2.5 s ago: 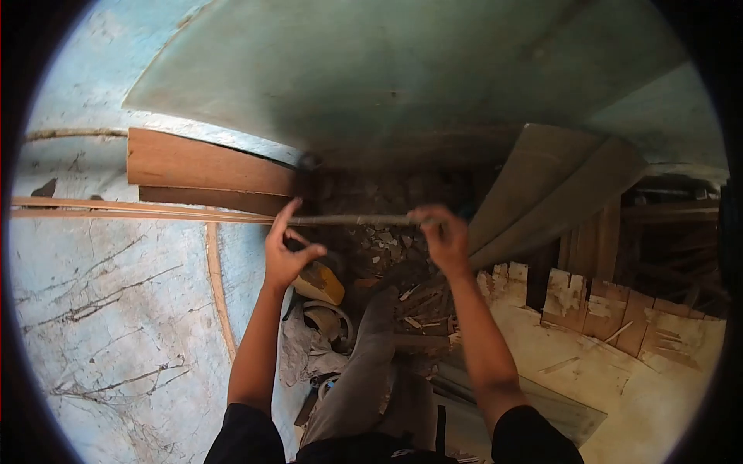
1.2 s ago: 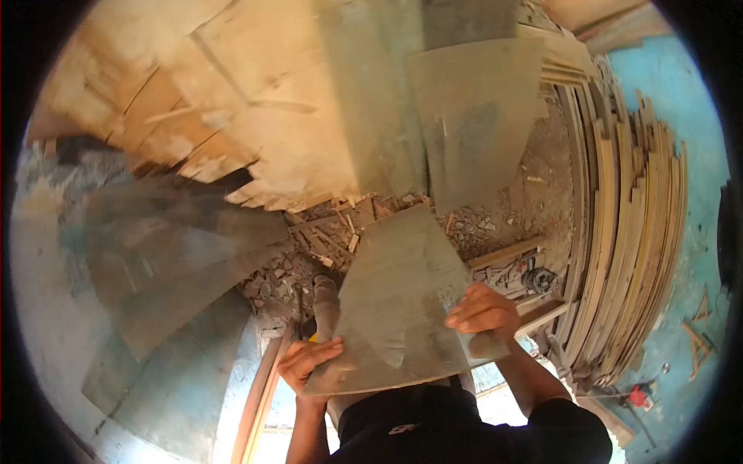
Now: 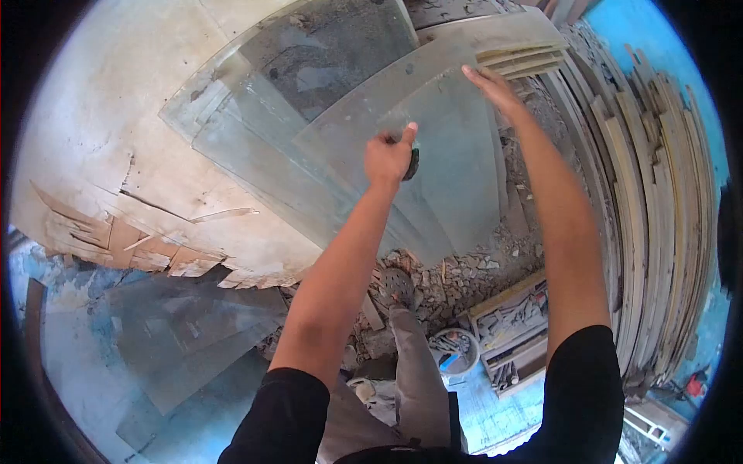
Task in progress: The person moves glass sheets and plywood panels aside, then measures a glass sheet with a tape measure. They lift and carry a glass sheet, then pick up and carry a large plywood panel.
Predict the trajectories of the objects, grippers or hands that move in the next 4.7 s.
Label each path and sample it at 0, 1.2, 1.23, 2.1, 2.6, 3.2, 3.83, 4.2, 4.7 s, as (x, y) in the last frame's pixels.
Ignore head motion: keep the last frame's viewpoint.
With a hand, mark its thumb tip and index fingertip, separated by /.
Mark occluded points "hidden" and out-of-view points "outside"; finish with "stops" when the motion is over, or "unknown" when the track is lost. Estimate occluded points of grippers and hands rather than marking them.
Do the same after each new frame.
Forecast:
small dusty glass sheet: (443, 165) (472, 161) stops
black tape measure with yellow blade: (410, 164) (394, 244) (393, 262) (236, 431) (107, 430) (191, 455) (214, 441) (214, 438) outside
left hand: (416, 128)/(393, 140) (388, 217)/(391, 224) (383, 233)/(391, 239) (240, 435)/(246, 429) (267, 455)/(277, 442) (284, 418)/(299, 406) (298, 407)/(304, 398) stops
right hand: (465, 66)/(472, 73) (459, 217)/(466, 195) (442, 244)/(447, 216) (242, 434)/(226, 419) (111, 433)/(111, 425) (193, 454)/(189, 454) (214, 440)/(212, 439) (214, 437)/(212, 436) (197, 463)/outside

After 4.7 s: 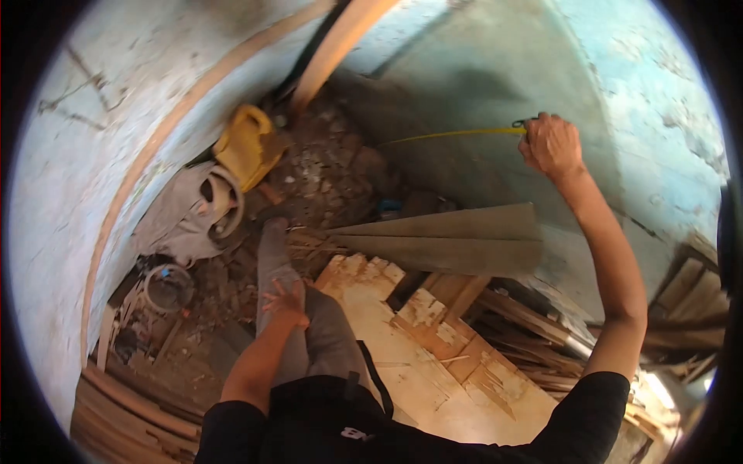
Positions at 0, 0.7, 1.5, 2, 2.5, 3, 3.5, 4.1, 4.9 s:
black tape measure with yellow blade: (535, 130) (643, 113) (642, 112) (643, 133) (618, 276) (480, 416) (487, 352) (477, 4) (479, 10)
large dusty glass sheet: (488, 116) (488, 116) (488, 116) (488, 116) (488, 116) (488, 116) (488, 116) (482, 130) (476, 125)
left hand: (304, 327)/(294, 282) (302, 329)/(293, 284) (302, 328)/(292, 284) (301, 327)/(292, 283) (316, 305)/(306, 270) (431, 323)/(412, 327) (489, 314)/(489, 319) (500, 18)/outside outside/(489, 2)
right hand: (531, 140)/(539, 136) (644, 115)/(645, 110) (643, 116)/(643, 106) (645, 136)/(648, 136) (612, 275)/(629, 250) (479, 407)/(510, 402) (494, 376)/(528, 348) (614, 243)/(615, 251) (614, 235)/(609, 248)

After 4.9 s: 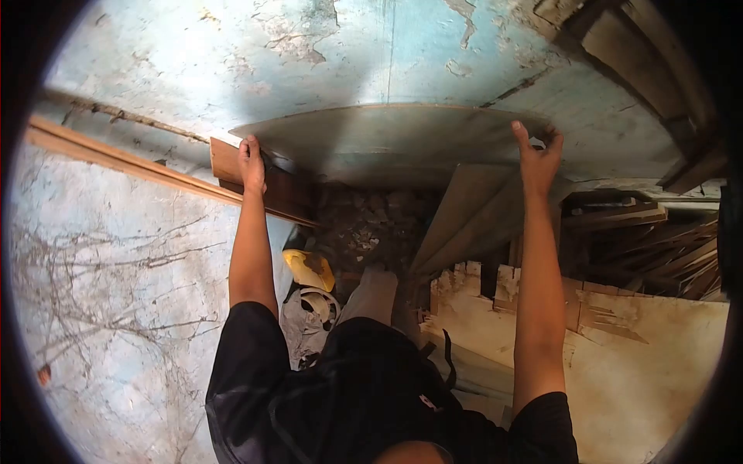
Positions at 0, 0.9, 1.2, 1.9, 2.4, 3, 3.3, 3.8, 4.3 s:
black tape measure with yellow blade: (260, 160) (263, 162) (258, 160) (224, 177) (220, 201) (230, 269) (241, 310) (264, 371) outside
large dusty glass sheet: (389, 144) (394, 155) (392, 153) (372, 156) (372, 169) (364, 191) (356, 214) (361, 253) (329, 327)
left hand: (251, 136)/(259, 142) (251, 145)/(258, 151) (241, 143)/(249, 151) (201, 161)/(213, 165) (202, 183)/(213, 185) (200, 261)/(213, 257) (212, 303)/(223, 298) (241, 368)/(249, 363) outside/(301, 459)
right hand: (515, 124)/(546, 127) (525, 131)/(537, 132) (527, 122)/(537, 124) (536, 110)/(548, 109) (549, 118)/(558, 113) (536, 111)/(546, 103) (517, 102)/(525, 91) (502, 87)/(500, 72) (259, 319)/(276, 312)

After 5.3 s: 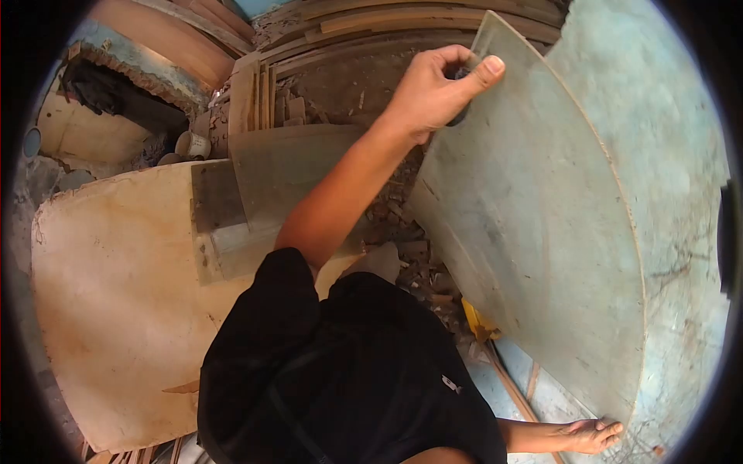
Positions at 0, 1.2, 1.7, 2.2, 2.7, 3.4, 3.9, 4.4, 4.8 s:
black tape measure with yellow blade: (457, 97) outside outside outside outside outside outside hidden outside
large dusty glass sheet: (528, 238) (528, 11) outside outside outside outside outside hidden outside
left hand: (502, 66)/(483, 84) outside outside outside outside outside unknown
right hand: (623, 424)/(621, 426) (719, 230)/(712, 231) unknown

